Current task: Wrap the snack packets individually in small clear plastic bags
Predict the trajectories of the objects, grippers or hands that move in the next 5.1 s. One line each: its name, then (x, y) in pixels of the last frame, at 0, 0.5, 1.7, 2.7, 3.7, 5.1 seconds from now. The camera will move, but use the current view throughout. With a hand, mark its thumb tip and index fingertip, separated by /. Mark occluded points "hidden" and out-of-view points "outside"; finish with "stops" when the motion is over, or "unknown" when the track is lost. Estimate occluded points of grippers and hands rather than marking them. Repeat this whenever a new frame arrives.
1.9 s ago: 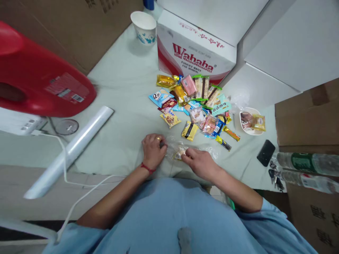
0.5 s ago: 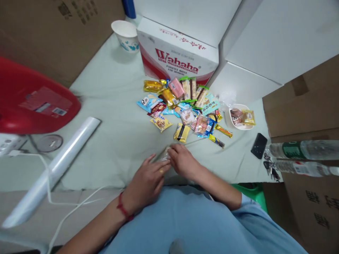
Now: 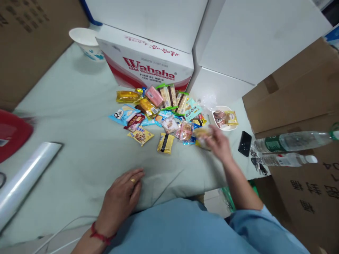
yellow snack packet in clear wrap: (203, 137) (221, 119) stops
clear plastic wrap sheet: hidden hidden (170, 157) (161, 159) (161, 164) (160, 161)
left hand: (139, 182)/(146, 176) (132, 178)/(134, 169) (164, 158)/(165, 158) (157, 163)/(158, 163) (153, 165)/(159, 162) (152, 162)/(155, 171)
right hand: (204, 137)/(206, 128) (221, 118)/(220, 118) (178, 150)/(178, 151) (168, 163)/(171, 157) (163, 160)/(162, 158) (171, 163)/(167, 163)

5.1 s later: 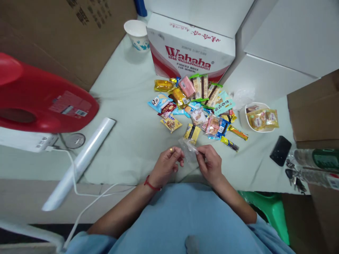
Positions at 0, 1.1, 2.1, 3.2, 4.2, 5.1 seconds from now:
clear plastic wrap sheet: (188, 150) (186, 150) (178, 146) (185, 156) (186, 168) (185, 159)
left hand: (182, 149)/(182, 157) (177, 141)/(173, 146) (184, 155)/(180, 153) (160, 161)/(162, 144) (177, 152)/(177, 148) (164, 148)/(169, 143)
right hand: (197, 153)/(193, 152) (192, 158)/(193, 160) (193, 155)/(191, 156) (207, 153)/(205, 152) (191, 152)/(188, 151) (201, 147)/(199, 139)

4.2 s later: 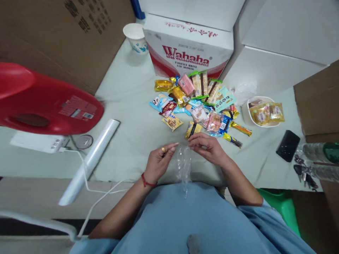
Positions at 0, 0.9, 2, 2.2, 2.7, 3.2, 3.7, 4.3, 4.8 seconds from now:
golden snack packet: (179, 95) (179, 95) (179, 95) (179, 95) (179, 95) (179, 95) (177, 97) (180, 154) (181, 156)
clear plastic wrap sheet: (184, 162) (182, 153) (171, 159) (167, 160) (176, 162) (182, 168) (166, 183) (166, 183) (173, 177)
left hand: (178, 148)/(178, 145) (165, 145)/(170, 141) unknown
right hand: (192, 149)/(189, 148) (201, 143)/(200, 136) (197, 150)/(194, 154) (195, 149)/(192, 153) (204, 140)/(207, 148) (216, 148)/(217, 146) (180, 104)/(183, 95) (192, 156)/(185, 150) (200, 190)/(197, 180)

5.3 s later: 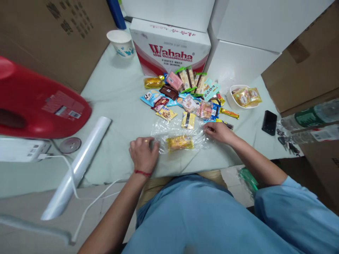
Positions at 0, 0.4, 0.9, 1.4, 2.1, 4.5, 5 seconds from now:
golden snack packet: (180, 143) (180, 143) (173, 146) (174, 146) (180, 146) hidden hidden
clear plastic wrap sheet: (180, 140) (180, 138) (171, 143) (177, 143) (182, 140) hidden hidden
left hand: (156, 141)/(153, 142) (159, 141)/(141, 130) (159, 141)/(155, 138) (162, 145)/(168, 140) (178, 150)/(181, 144) (167, 157)/(169, 153) (165, 158)/(168, 154)
right hand: (205, 129)/(203, 130) (178, 124)/(178, 115) (181, 152)/(173, 150) (182, 152)/(172, 151) (185, 153)/(176, 151) unknown

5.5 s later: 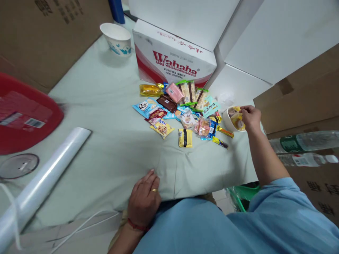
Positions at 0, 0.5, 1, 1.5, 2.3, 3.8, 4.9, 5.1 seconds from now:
clear plastic wrap sheet: hidden (224, 103) (226, 104) (207, 140) (196, 150) (173, 171) (176, 155) (178, 155)
left hand: (153, 186)/(161, 181) (152, 186)/(160, 186) (156, 187)/(150, 199) (164, 188)/(164, 185) (165, 160)/(161, 155) (150, 168)/(149, 173) (145, 161)/(141, 164) (145, 156)/(142, 158)
right hand: (244, 111)/(240, 108) (230, 101)/(229, 102) (232, 105)/(233, 102) (218, 142)/(220, 140) (216, 150)/(220, 149) (198, 165)/(194, 160) (207, 152)/(208, 152) (213, 154)/(214, 155)

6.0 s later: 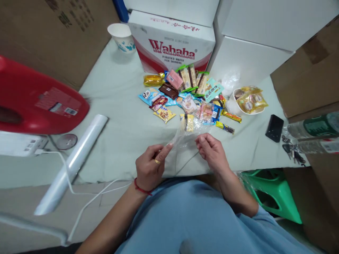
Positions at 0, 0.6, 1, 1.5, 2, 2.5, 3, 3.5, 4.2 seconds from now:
clear plastic wrap sheet: (190, 134) (187, 135) (176, 144) (166, 158) (184, 156) (185, 156) (185, 155) (181, 157) (186, 156)
left hand: (164, 153)/(174, 147) (170, 149)/(168, 139) (147, 142)/(144, 146) (134, 166)/(133, 155) (163, 139)/(165, 143) (151, 147)/(148, 141) (159, 138)/(158, 145) (143, 149)/(140, 142) (163, 149)/(166, 148)
right hand: (199, 137)/(196, 144) (181, 145)/(185, 150) (204, 157)/(205, 162) (178, 143)/(180, 138) (195, 139)/(195, 141) (211, 141)/(210, 139) (203, 138)/(203, 140) (208, 134)/(211, 136) (209, 133)/(212, 135)

